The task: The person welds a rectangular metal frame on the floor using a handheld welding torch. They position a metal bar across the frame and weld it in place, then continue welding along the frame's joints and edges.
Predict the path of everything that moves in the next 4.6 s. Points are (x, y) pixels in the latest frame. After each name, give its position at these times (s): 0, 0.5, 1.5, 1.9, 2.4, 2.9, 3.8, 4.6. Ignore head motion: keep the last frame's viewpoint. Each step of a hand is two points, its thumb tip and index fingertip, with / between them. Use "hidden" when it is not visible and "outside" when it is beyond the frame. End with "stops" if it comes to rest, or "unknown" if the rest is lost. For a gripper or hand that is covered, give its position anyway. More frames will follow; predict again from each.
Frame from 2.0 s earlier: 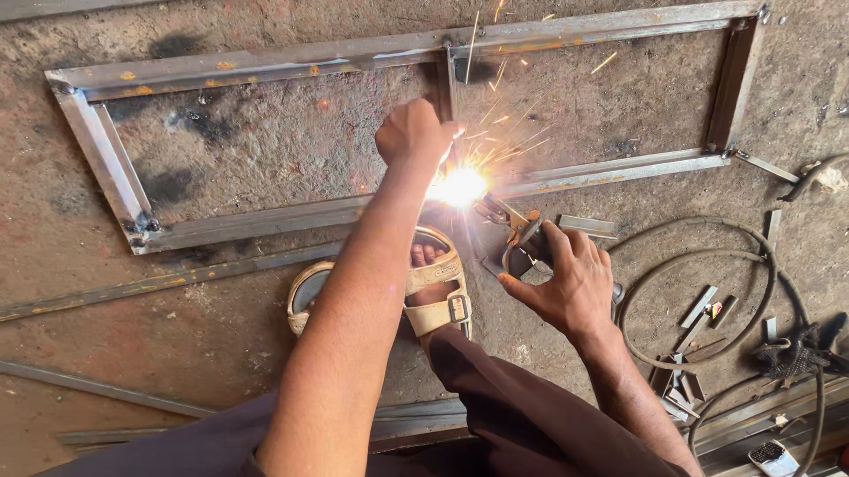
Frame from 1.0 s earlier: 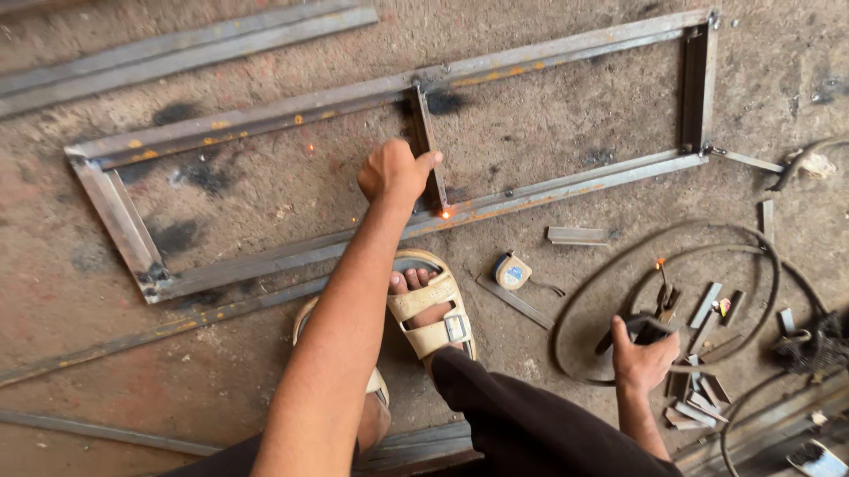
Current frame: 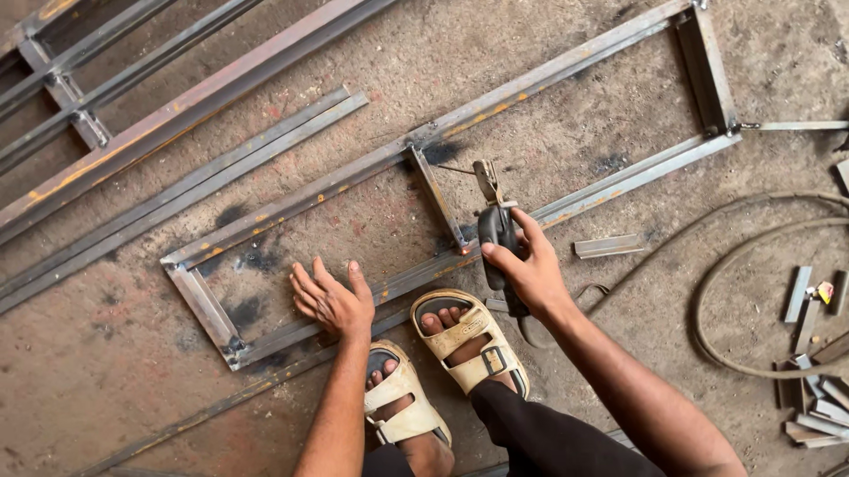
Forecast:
black welding electrode holder with cable: (497, 232) (486, 235) (494, 233) (518, 252) (511, 270) (521, 273) (491, 274) (483, 264)
left hand: (354, 263)/(314, 257) (356, 263)/(325, 257) (354, 264)/(323, 256) (355, 266)/(325, 259) (356, 265)/(325, 259) (356, 265)/(325, 258) (338, 279)/(307, 284) (339, 278)/(309, 284)
right hand: (488, 249)/(511, 209) (476, 242)/(496, 210) (492, 225)/(489, 209) (516, 257)/(527, 226) (507, 276)/(521, 244) (516, 267)/(516, 243) (516, 314)/(520, 264) (499, 293)/(503, 257)

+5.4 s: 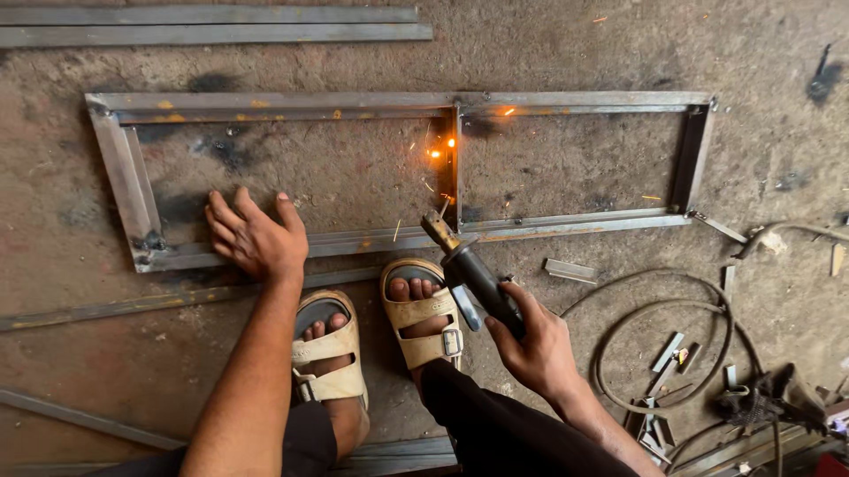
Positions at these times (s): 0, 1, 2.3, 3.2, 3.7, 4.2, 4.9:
black welding electrode holder with cable: (472, 274) (468, 279) (570, 273) (711, 396) (683, 413) stops
left hand: (281, 199)/(241, 192) (283, 199)/(240, 193) (286, 195)/(243, 188) (284, 217)/(250, 175) (307, 249)/(280, 212) (272, 261)/(249, 227) (293, 147)/(291, 130)
right hand: (490, 322)/(505, 286) (478, 319)/(496, 282) (555, 323)/(566, 300) (689, 420)/(718, 423) (675, 368)/(710, 360) (648, 286)/(686, 268) (628, 218)/(642, 199)

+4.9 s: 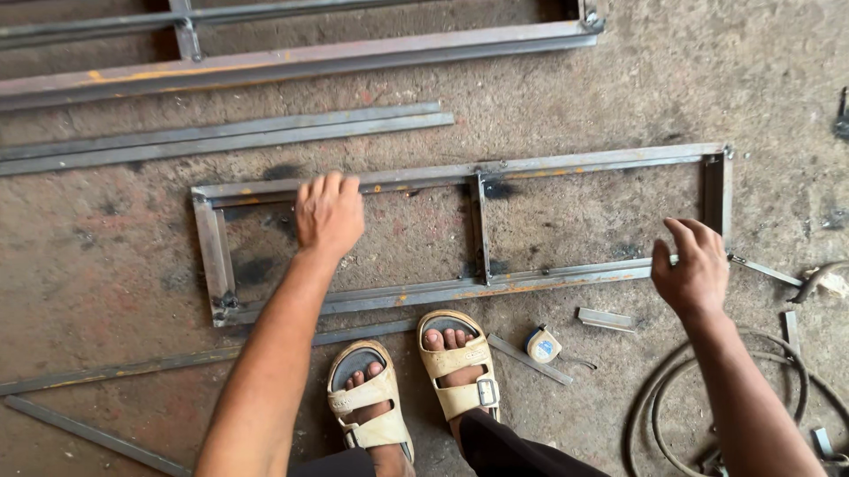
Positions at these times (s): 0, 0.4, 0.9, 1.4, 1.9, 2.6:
rectangular metal frame with one crossbar: (480, 228) (480, 228) (473, 204) (437, 207) (444, 166) (462, 221)
short flat metal strip: (769, 272) (769, 272) (769, 272) (787, 270) (821, 295) (821, 295)
left hand: (355, 193)/(353, 180) (390, 210)/(376, 195) (350, 282)/(342, 272) (295, 271)/(295, 254) (260, 184)/(253, 184) (334, 249)/(289, 224)
right hand: (658, 241)/(669, 223) (621, 246)/(629, 220) (581, 266)/(598, 251) (831, 262)/(821, 257) outside (638, 201)/(666, 209)

